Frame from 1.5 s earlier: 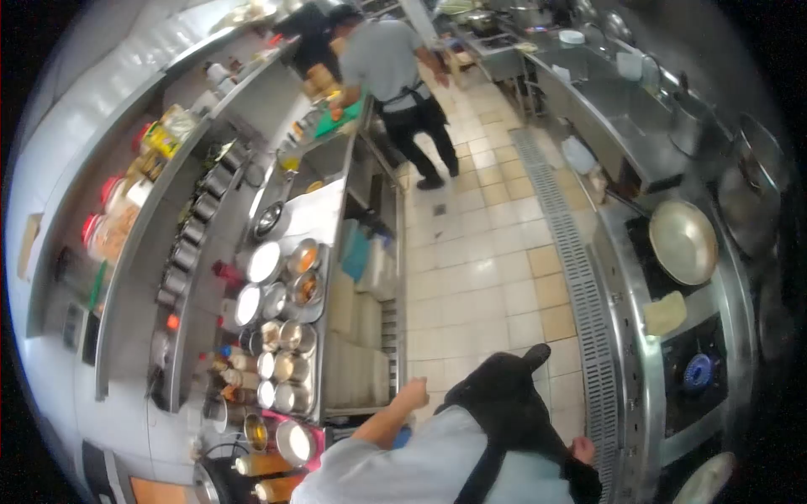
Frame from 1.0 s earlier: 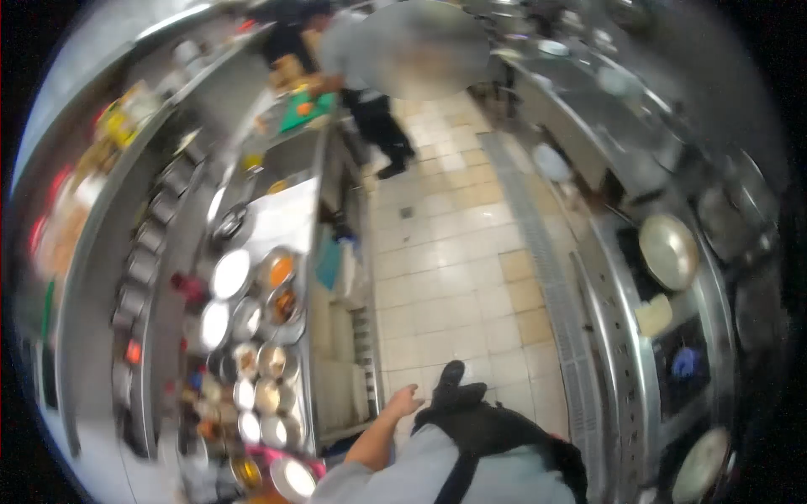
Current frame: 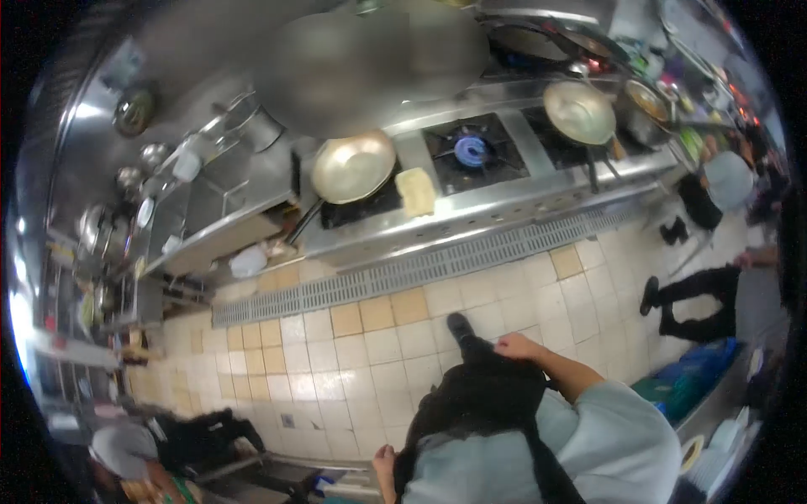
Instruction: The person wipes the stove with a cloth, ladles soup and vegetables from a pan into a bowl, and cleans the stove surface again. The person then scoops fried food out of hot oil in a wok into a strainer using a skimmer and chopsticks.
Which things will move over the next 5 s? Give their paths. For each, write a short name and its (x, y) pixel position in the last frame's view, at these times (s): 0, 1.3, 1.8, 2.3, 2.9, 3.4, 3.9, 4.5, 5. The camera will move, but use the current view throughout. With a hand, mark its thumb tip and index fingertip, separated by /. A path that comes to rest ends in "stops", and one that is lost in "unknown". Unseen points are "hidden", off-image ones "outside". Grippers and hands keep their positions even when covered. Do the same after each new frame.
yellow cloth: (415, 192) (418, 196) (381, 223) (322, 228) (480, 196) (538, 185) (531, 171) (509, 113) (463, 125)
left hand: (390, 447)/(387, 445) (318, 414)/(319, 414) (318, 417)/(319, 422) (310, 397)/(311, 397) (348, 378)/(342, 368) (384, 302)/(380, 297) (408, 263)/(404, 259) (414, 316)/(404, 315) (420, 317)/(414, 319)
right hand: (497, 350)/(500, 350) (418, 213)/(420, 195) (379, 236)/(378, 219) (322, 240)/(314, 230) (496, 206)/(488, 192) (537, 194)/(541, 187) (534, 173)/(537, 168) (517, 111)/(517, 106) (473, 117)/(465, 112)

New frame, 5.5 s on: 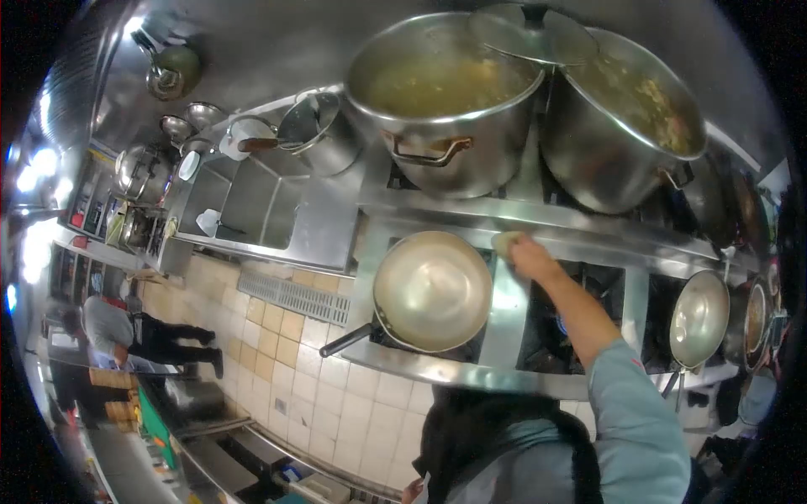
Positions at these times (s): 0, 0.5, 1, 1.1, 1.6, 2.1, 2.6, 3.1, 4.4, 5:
yellow cloth: (507, 243) (484, 329) (554, 388) (569, 389) (622, 356) (632, 359) stops
left hand: (421, 475)/(421, 469) (400, 431)/(402, 426) (395, 416)/(398, 412) (399, 413)/(402, 410) (455, 445)/(454, 439) (499, 491)/(499, 483) (679, 456)/(683, 448) unknown
right hand: (520, 262)/(515, 252) (504, 361)/(500, 353) (563, 416)/(561, 406) (582, 419)/(580, 409) (652, 393)/(658, 377) (631, 459)/(633, 452) (639, 483)/(639, 478) (666, 474)/(663, 472) (719, 409)/(715, 409) (717, 392)/(713, 393)

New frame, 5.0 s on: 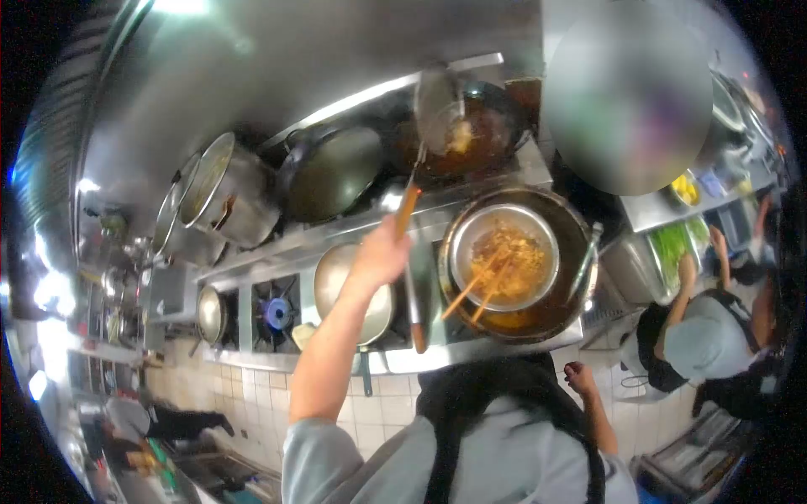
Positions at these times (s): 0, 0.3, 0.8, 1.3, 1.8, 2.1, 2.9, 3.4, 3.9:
mesh skimmer with wooden handle: (419, 161) (403, 145) (405, 169) (447, 179) (428, 169) (393, 198) (383, 149) (420, 178) (431, 179)
small fried food pieces: (460, 135) (460, 135) (460, 135) (450, 140) (450, 131) hidden hidden (461, 148) (444, 129)
left hand: (404, 236)/(396, 220) (394, 230)/(381, 206) (398, 235)/(397, 223) (422, 227)/(431, 228) (414, 240)/(416, 227) (398, 228)/(391, 208) (384, 209)/(369, 188) (407, 245)/(408, 239) (413, 270)/(414, 251)
right hand: (565, 367)/(564, 368) (556, 370)/(556, 370) (545, 388)/(546, 388) (544, 369)/(543, 368) (541, 380)/(542, 378) (539, 377)/(540, 375) (548, 386)/(547, 387) (549, 376)/(549, 378) (544, 381)/(545, 382)

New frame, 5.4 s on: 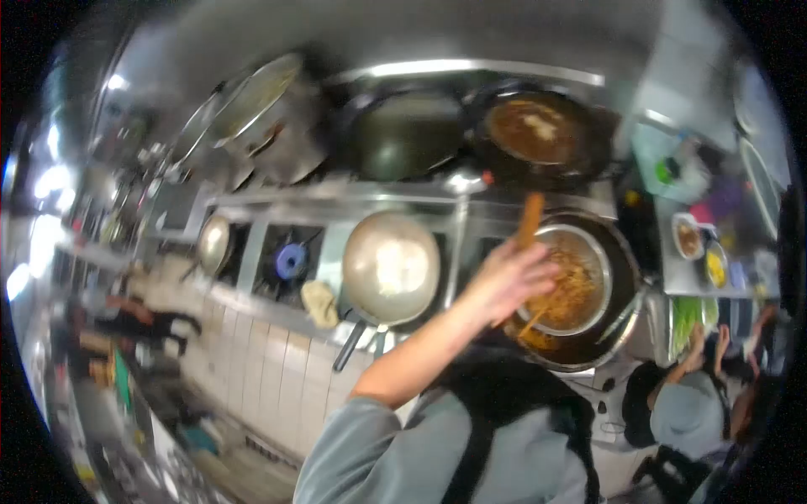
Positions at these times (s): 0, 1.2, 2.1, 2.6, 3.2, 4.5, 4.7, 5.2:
left hand: (539, 246)/(536, 240) (372, 456)/(355, 453) outside/(371, 500) outside (320, 479)/(314, 471) (259, 439)/(262, 430) (260, 434)/(263, 426) (295, 445)/(300, 440)
right hand: (573, 394)/(574, 391) (567, 364)/(567, 362) (411, 416)/(415, 411) (341, 432)/(346, 430) (310, 383)/(316, 380) (350, 458)/(355, 458) (354, 461)/(360, 461) (402, 474)/(407, 473)

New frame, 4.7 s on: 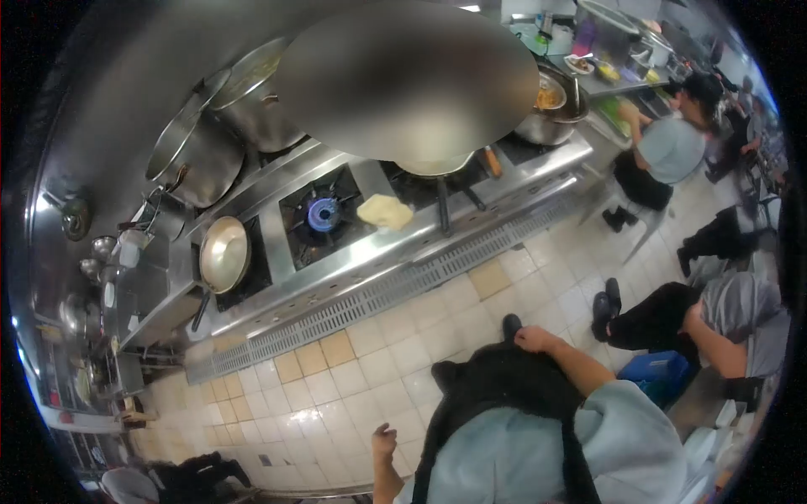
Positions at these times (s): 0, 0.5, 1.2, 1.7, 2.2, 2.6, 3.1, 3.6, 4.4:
mesh skimmer with wooden handle: (511, 34) (511, 34) (511, 34) (511, 34) (516, 21) (516, 27) (510, 24) (491, 23) (471, 17)
left hand: (395, 434)/(389, 425) (459, 370)/(455, 369) (536, 176)/(536, 183) (502, 64)/(510, 70) (508, 51)/(515, 55) (513, 46)/(517, 53) (511, 49)/(512, 52) (492, 52)/(487, 57) (471, 49)/(461, 46)
right hand: (516, 340)/(519, 340) (558, 315)/(559, 317) (579, 292)/(577, 293) (590, 222)/(589, 228) (588, 220)/(587, 225) (585, 185)/(584, 188) (582, 199)/(579, 200) stops

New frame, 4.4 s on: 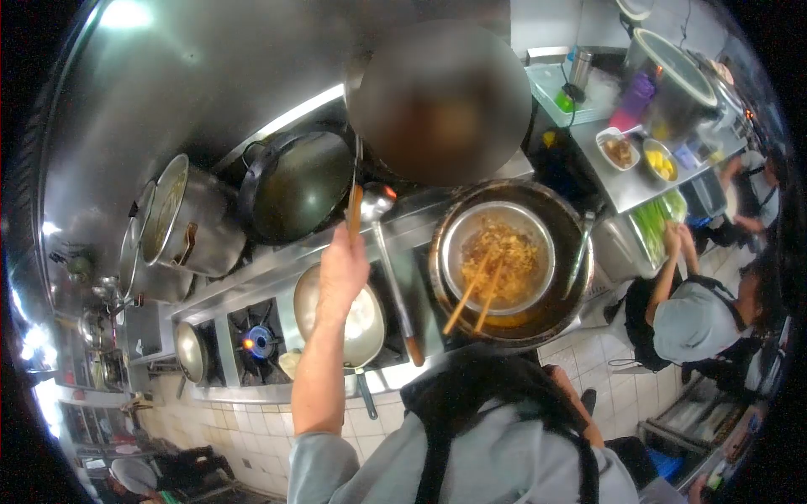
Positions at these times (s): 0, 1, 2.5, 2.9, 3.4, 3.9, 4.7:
mesh skimmer with wooden handle: (357, 166) (414, 195) (382, 165) (356, 166) (395, 180) (446, 162) (351, 148)
small fried food pieces: hidden hidden hidden hidden (441, 148) (471, 120) (424, 131)
left hand: (357, 237)/(347, 222) (409, 256)/(415, 253) (381, 256)/(371, 239) (360, 252)/(352, 236) (381, 269)/(384, 264) (422, 227)/(429, 225) (348, 234)/(340, 220)

